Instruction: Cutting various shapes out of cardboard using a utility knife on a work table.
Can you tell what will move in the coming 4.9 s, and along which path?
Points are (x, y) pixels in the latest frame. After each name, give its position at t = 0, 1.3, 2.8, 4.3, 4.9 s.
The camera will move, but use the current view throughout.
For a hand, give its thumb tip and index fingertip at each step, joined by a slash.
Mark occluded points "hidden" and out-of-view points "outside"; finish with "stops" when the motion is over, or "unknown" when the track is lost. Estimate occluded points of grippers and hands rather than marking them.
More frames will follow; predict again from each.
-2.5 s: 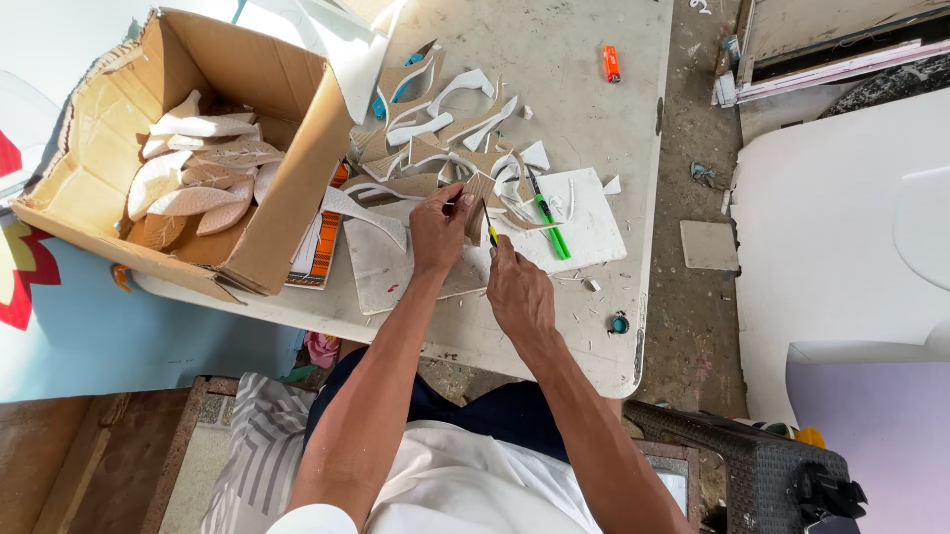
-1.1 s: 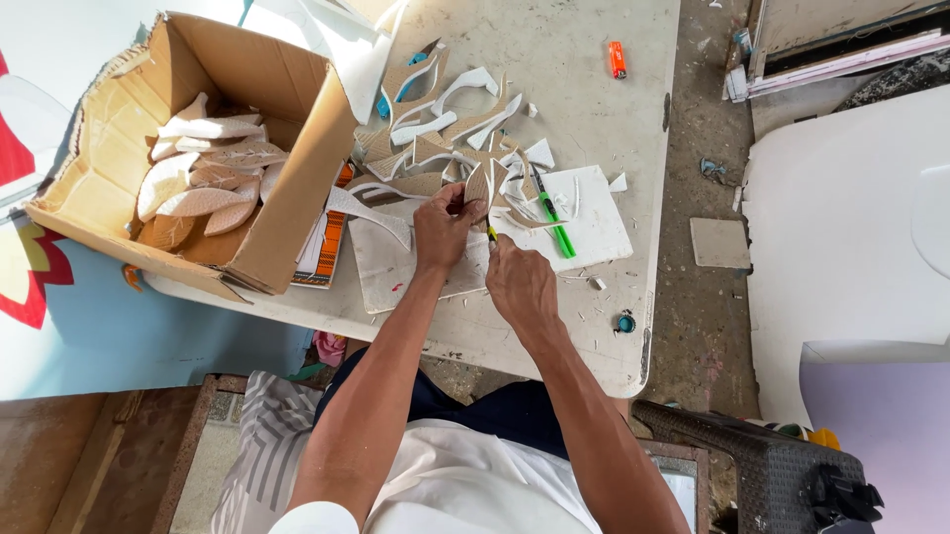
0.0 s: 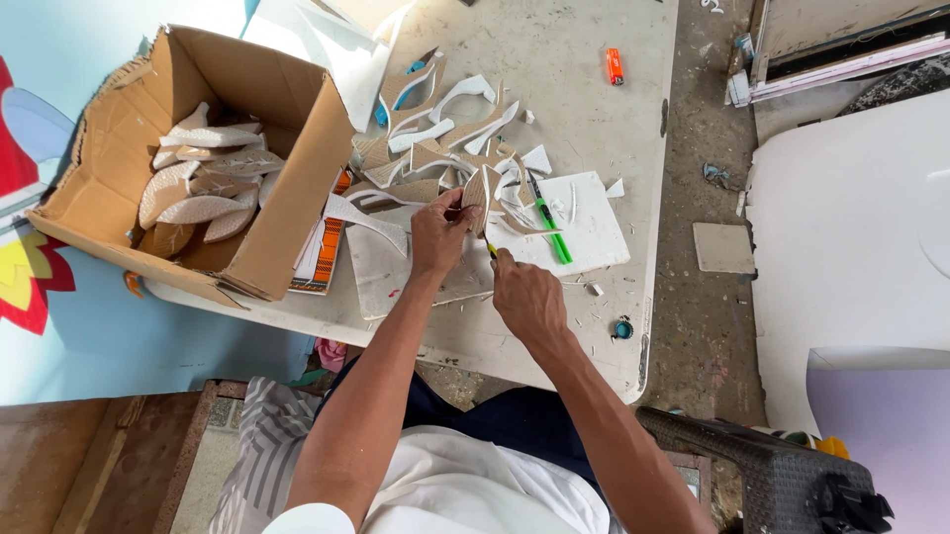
yellow utility knife: (491, 249) (536, 230) (498, 213) (496, 212) (491, 210)
leaf-shaped cardboard piece: (475, 199) (494, 212) (486, 205) (482, 225) (479, 223)
left hand: (482, 206)/(471, 192) (454, 188)/(473, 183) (472, 212)/(482, 207) (478, 213)/(474, 204) (480, 212)/(474, 202)
right hand: (498, 268)/(502, 265) (507, 235)/(511, 240) (501, 230)/(497, 213) (498, 223)/(497, 227) (499, 220)/(497, 224)

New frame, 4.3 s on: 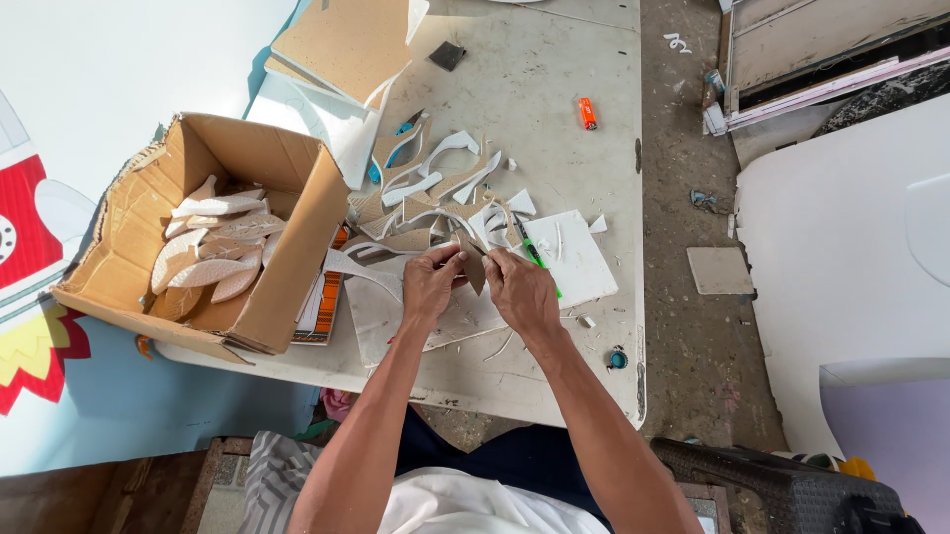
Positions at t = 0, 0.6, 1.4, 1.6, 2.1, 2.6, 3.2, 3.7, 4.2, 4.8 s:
yellow utility knife: (484, 252) (479, 251) (484, 269) (484, 274) (492, 289) (467, 255) (467, 257) (467, 259) (470, 264) (471, 269)
leaf-shaped cardboard piece: (472, 266) (469, 264) (466, 257) stops
right hand: (487, 263)/(486, 266) (487, 260)/(486, 263) (491, 280)/(492, 288) (492, 285)/(492, 293) (500, 298)/(494, 301) (472, 266)/(469, 256) (472, 267)/(473, 265) (474, 271)/(475, 260) (476, 277)/(478, 261) (482, 288)/(483, 268)

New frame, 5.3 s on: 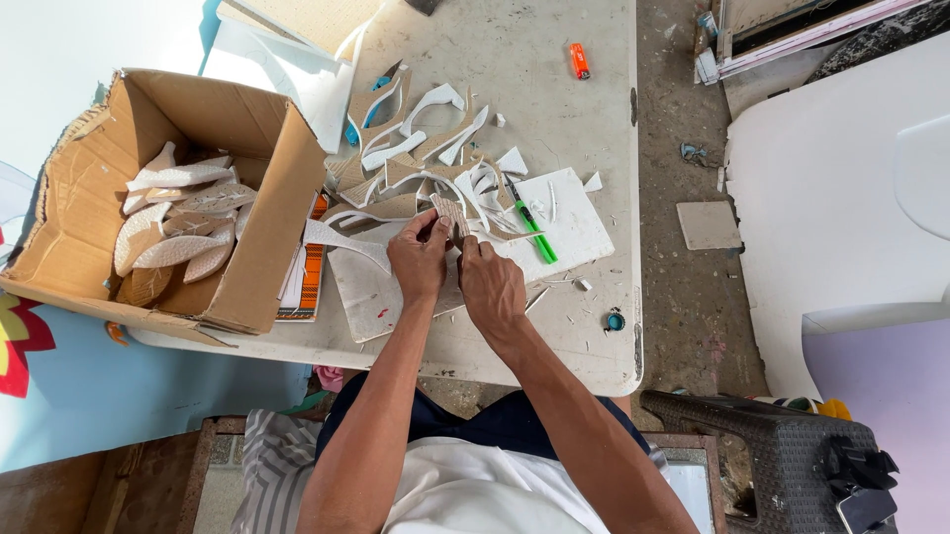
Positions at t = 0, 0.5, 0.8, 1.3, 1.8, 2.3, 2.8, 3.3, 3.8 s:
yellow utility knife: (463, 243) (464, 250) (466, 254) (492, 246) (476, 246) (475, 236) (492, 256) (484, 219) (471, 224)
right hand: (476, 262)/(474, 244) (475, 270)/(473, 254) (476, 274)/(476, 258) (495, 252)/(493, 247) (482, 252)/(475, 258) (464, 232)/(465, 226) (475, 236)/(474, 238) (485, 225)/(480, 226) (468, 227)/(472, 232)

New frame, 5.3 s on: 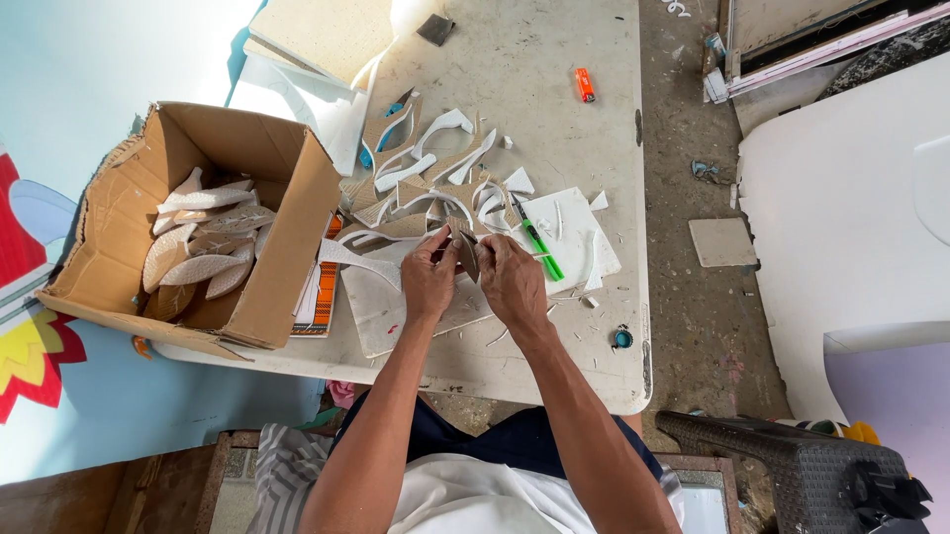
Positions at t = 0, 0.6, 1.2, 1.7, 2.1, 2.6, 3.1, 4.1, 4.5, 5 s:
yellow utility knife: (479, 246) (479, 247) (482, 245) (480, 247) (484, 252) (485, 250) (488, 246) (502, 240) (511, 230) (495, 249)
left hand: (462, 244)/(454, 227) (459, 243)/(451, 227) (462, 245)/(453, 228) (462, 243)/(454, 227) (461, 243)/(454, 227) (461, 243)/(452, 226) (462, 246)/(454, 229) (468, 253)/(469, 238) (465, 251)/(467, 236) (466, 248)/(465, 230)
right hand: (479, 246)/(482, 252) (478, 249)/(481, 254) (481, 247)/(484, 250) (482, 249)/(484, 252) (486, 254)/(487, 259) (486, 252)/(487, 258) (489, 246)/(487, 250) (467, 246)/(478, 237) (506, 227)/(502, 224) (495, 257)/(490, 256)

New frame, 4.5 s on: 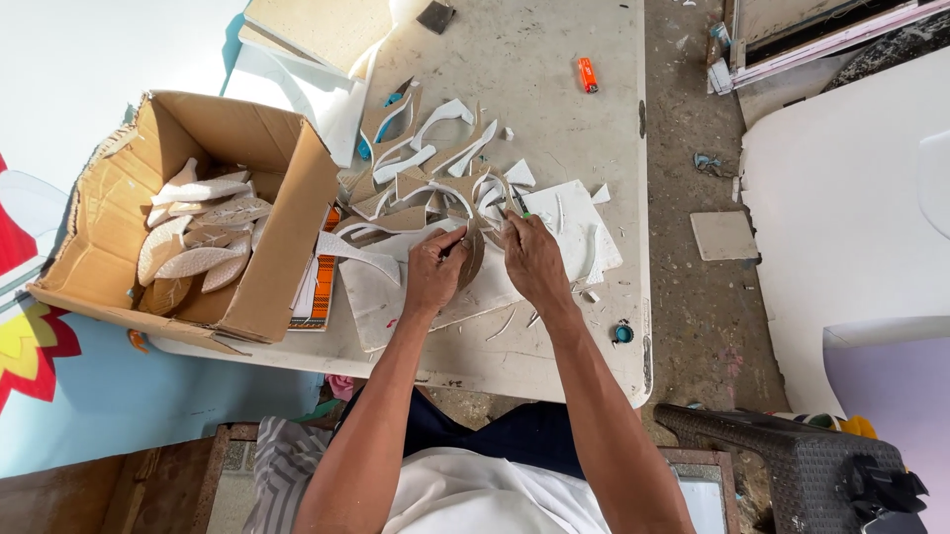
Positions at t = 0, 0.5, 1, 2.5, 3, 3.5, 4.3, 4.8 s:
yellow utility knife: (512, 223) (495, 241) (493, 243) (483, 250) (483, 250) (486, 258) (475, 256) (474, 255)
right hand: (506, 219)/(503, 216) (495, 249)/(491, 248) (495, 245)/(490, 242) (490, 258)/(485, 257) (487, 254)/(480, 251) (492, 263)/(484, 260) (476, 268)/(473, 253) (473, 266)/(472, 259)

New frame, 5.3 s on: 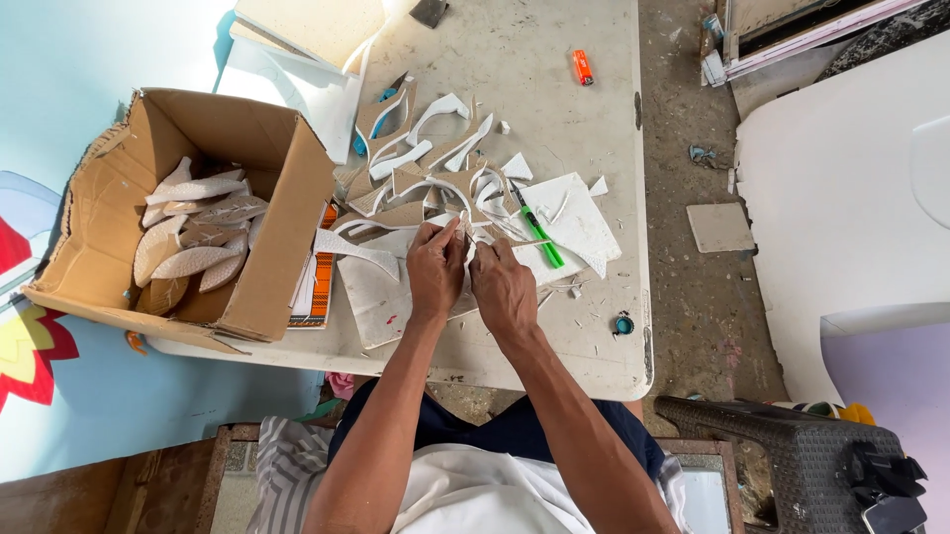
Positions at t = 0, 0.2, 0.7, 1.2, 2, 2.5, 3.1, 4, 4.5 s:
yellow utility knife: (478, 248) (488, 245) (496, 221) (486, 251) (482, 250) (482, 248) (474, 248) (464, 244) (462, 241)
right hand: (479, 256)/(481, 259) (492, 244)/(490, 241) (470, 226)/(473, 217) (475, 244)/(471, 248) (470, 245)/(466, 253) (473, 242)/(466, 249) (469, 244)/(460, 253) (466, 250)/(464, 250) (464, 252)/(464, 256)

